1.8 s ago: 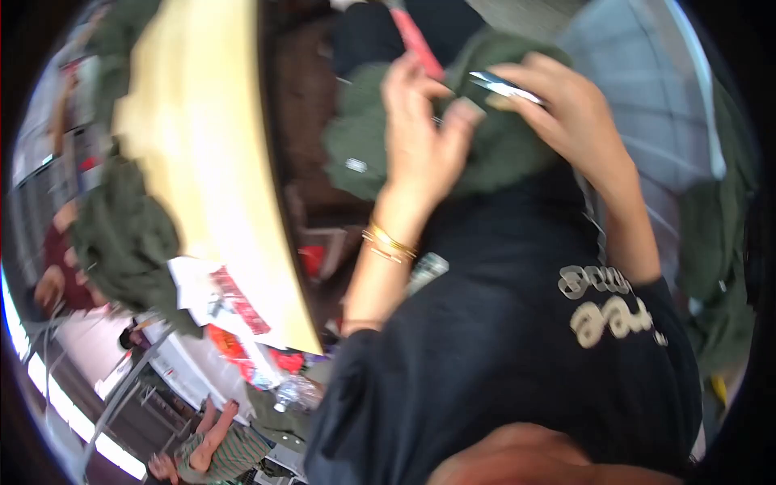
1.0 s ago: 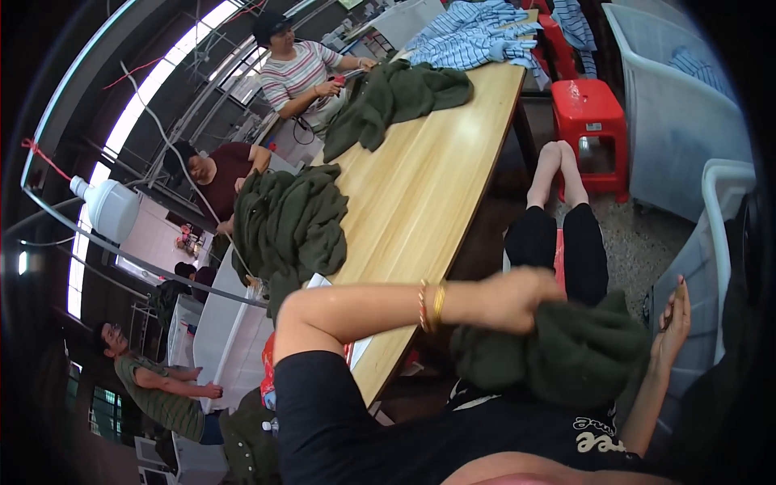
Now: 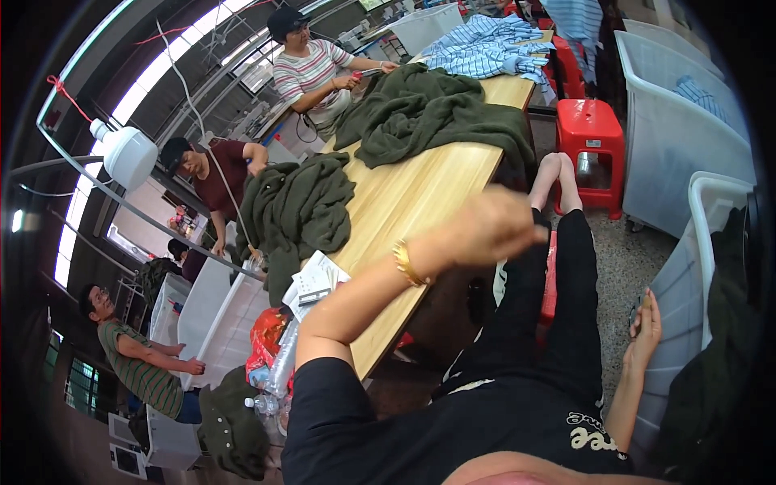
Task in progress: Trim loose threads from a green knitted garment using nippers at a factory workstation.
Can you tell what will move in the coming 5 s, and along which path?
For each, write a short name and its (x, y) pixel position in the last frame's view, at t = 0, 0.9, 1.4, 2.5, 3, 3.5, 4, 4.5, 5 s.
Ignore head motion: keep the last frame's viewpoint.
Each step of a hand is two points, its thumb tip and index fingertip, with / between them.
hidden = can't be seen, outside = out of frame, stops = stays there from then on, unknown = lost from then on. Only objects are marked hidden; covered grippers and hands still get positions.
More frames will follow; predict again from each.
green knitted cardigan: hidden hidden hidden hidden hidden hidden hidden (591, 306) (542, 282)
thread nippers: (639, 320) (617, 299) (599, 281) (704, 177) (745, 226) hidden hidden (708, 336) (532, 350)
left hand: (537, 238)/(512, 236) (474, 155)/(503, 134) (251, 122)/(277, 78) (145, 206)/(144, 160) (480, 255)/(488, 251) (569, 359)/(575, 357) (580, 344)/(586, 343) (545, 277)/(557, 243) (446, 242)/(453, 228)
right hand: (648, 302)/(650, 290) (617, 302)/(615, 289) (596, 288)/(597, 271) (686, 176)/(679, 165) unknown

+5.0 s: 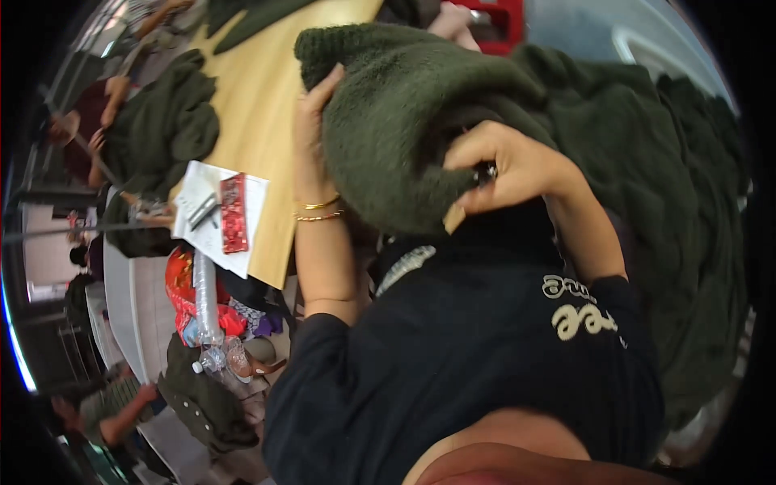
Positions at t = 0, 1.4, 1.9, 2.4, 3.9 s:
green knitted cardigan: (467, 103) (471, 183) (494, 178) (465, 174) outside
thread nippers: (484, 175) (506, 99) (395, 196) hidden hidden
left hand: (335, 73)/(340, 58) (425, 102)/(441, 104) (499, 117)/(510, 105) (274, 44)/(293, 40) (366, 46)/(342, 11)
right hand: (465, 211)/(453, 189) (481, 104)/(473, 94) (396, 246)/(373, 240) (518, 106)/(501, 99) unknown

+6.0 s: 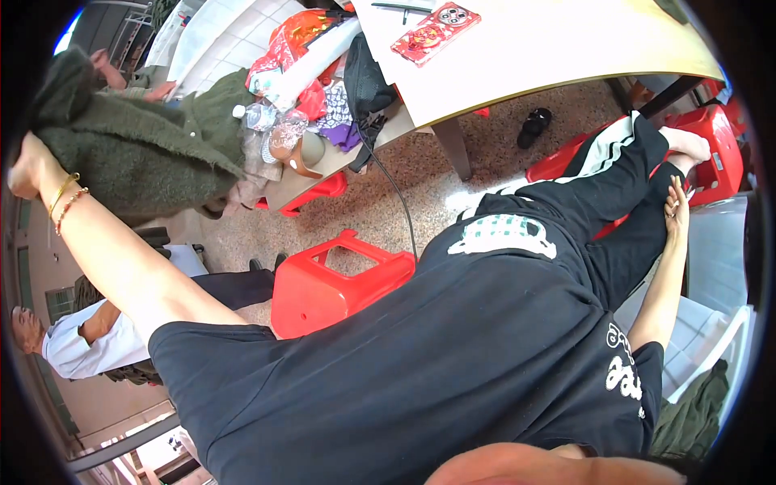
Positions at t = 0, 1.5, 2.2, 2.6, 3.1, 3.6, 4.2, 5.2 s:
green knitted cardigan: (127, 152) (202, 168) (205, 131) (229, 104) stops
green knitted cardigan: hidden hidden hidden hidden hidden outside outside (619, 163)
thread nippers: (679, 200) (701, 217) (705, 235) (719, 251) (741, 282) hidden hidden hidden
left hand: (69, 112)/(56, 121) (185, 201)/(198, 204) (182, 158)/(170, 183) (157, 97)/(121, 112) unknown
right hand: (681, 186)/(676, 178) (694, 203)/(691, 198) (697, 216)/(696, 208) (693, 212)/(691, 201) (737, 262)/(733, 260) outside outside unknown

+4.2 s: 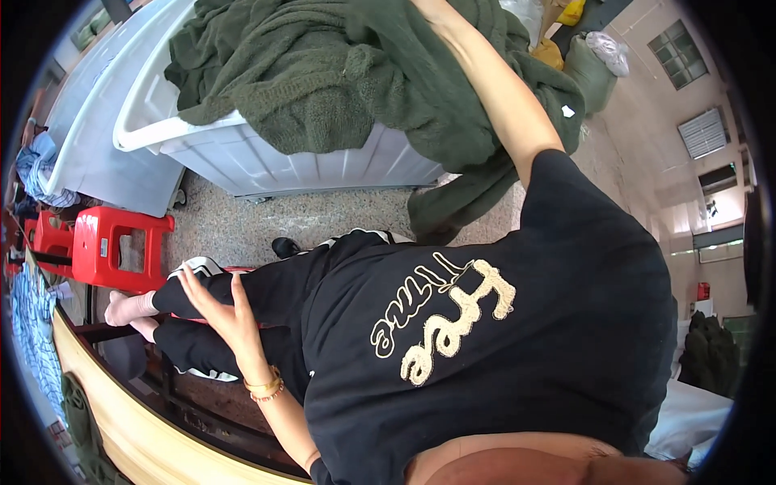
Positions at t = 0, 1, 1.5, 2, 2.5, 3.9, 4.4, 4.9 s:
green knitted cardigan: (388, 18) (242, 405) (248, 372) (251, 370) (243, 373) (205, 315) (238, 349) (231, 346)
thread nippers: hidden hidden (231, 300) (252, 318) (241, 324) (156, 212) (219, 256) (222, 269)
left hand: (233, 275)/(185, 263) (243, 447)/(227, 428) (247, 416)/(237, 422) (295, 368)/(281, 361) (271, 375)/(262, 364) (205, 349)/(193, 315) (220, 353)/(218, 338) (222, 351)/(214, 347)
right hand: outside (51, 282)/(59, 294) (237, 311)/(219, 315) (267, 331)/(249, 343) (250, 344)/(243, 337) (172, 228)/(178, 228) (225, 277)/(227, 277) (231, 290)/(234, 289)

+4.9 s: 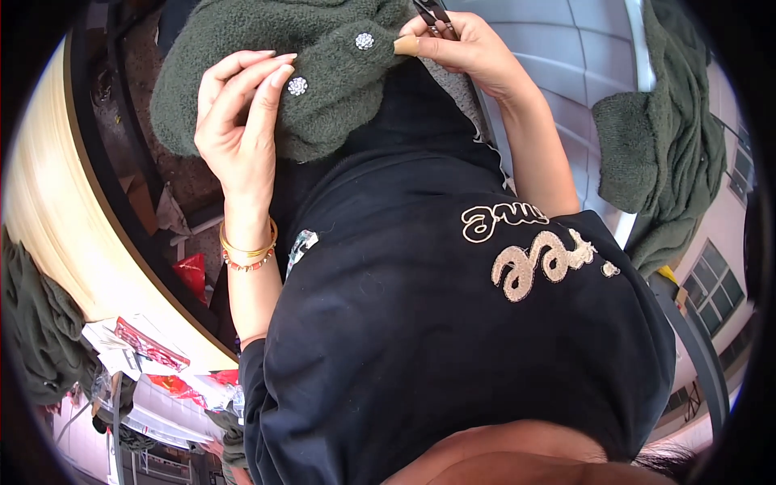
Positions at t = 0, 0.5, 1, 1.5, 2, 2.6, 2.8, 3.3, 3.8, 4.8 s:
green knitted cardigan: (279, 67) (270, 78) (267, 72) (262, 69) (259, 74) (257, 78) (269, 91) (270, 90) (270, 92) (257, 92)
thread nippers: (434, 18) (352, 49) (325, 63) (313, 60) (304, 59) (308, 77) (325, 53) (350, 37) (354, 42) (303, 90)
left hand: (283, 72)/(283, 56) (271, 67)/(268, 57) (268, 66)/(269, 57) (255, 68)/(255, 56) (255, 68)/(252, 56) (267, 70)/(271, 56) (255, 71)/(262, 52) (258, 135)/(263, 108) (261, 128)/(276, 120) (257, 119)/(261, 106)
right hand: (405, 41)/(399, 41) (349, 60)/(336, 30) (332, 73)/(306, 49) (323, 68)/(301, 46) (310, 66)/(288, 45) (318, 80)/(292, 67) (326, 62)/(311, 47) (351, 50)/(338, 30) (352, 53)/(335, 33) (320, 96)/(285, 86)

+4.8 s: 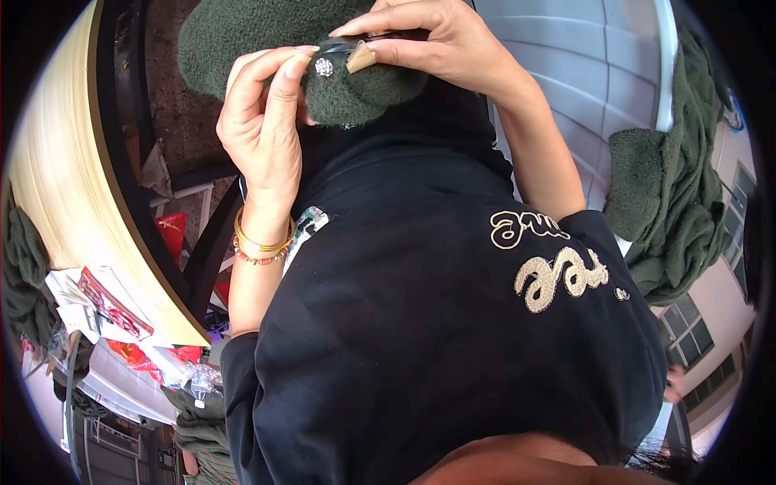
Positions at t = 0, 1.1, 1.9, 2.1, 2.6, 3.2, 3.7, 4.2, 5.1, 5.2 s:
green knitted cardigan: (297, 42) (296, 44) (291, 40) (288, 41) (303, 44) (323, 46) (322, 24) (327, 20) (347, 10) outside
thread nippers: (358, 45) (365, 50) (374, 61) (369, 65) (399, 36) hidden hidden hidden (459, 24) (459, 22)
left hand: (299, 62)/(307, 50) (317, 60)/(332, 51) (322, 58)/(337, 49) (324, 59)/(339, 50) (302, 53)/(322, 48) (259, 16)/outside (370, 78)/(348, 24) (355, 59)/(340, 11) (387, 22)/outside (391, 35)/outside
right hand: (373, 56)/(341, 36) (381, 66)/(347, 49) (388, 81)/(353, 66) (384, 80)/(352, 65) (409, 58)/(389, 31) (390, 26)/(375, 21) (403, 5)/outside outside/(386, 1) (441, 28)/(427, 15) (443, 30)/(432, 25)

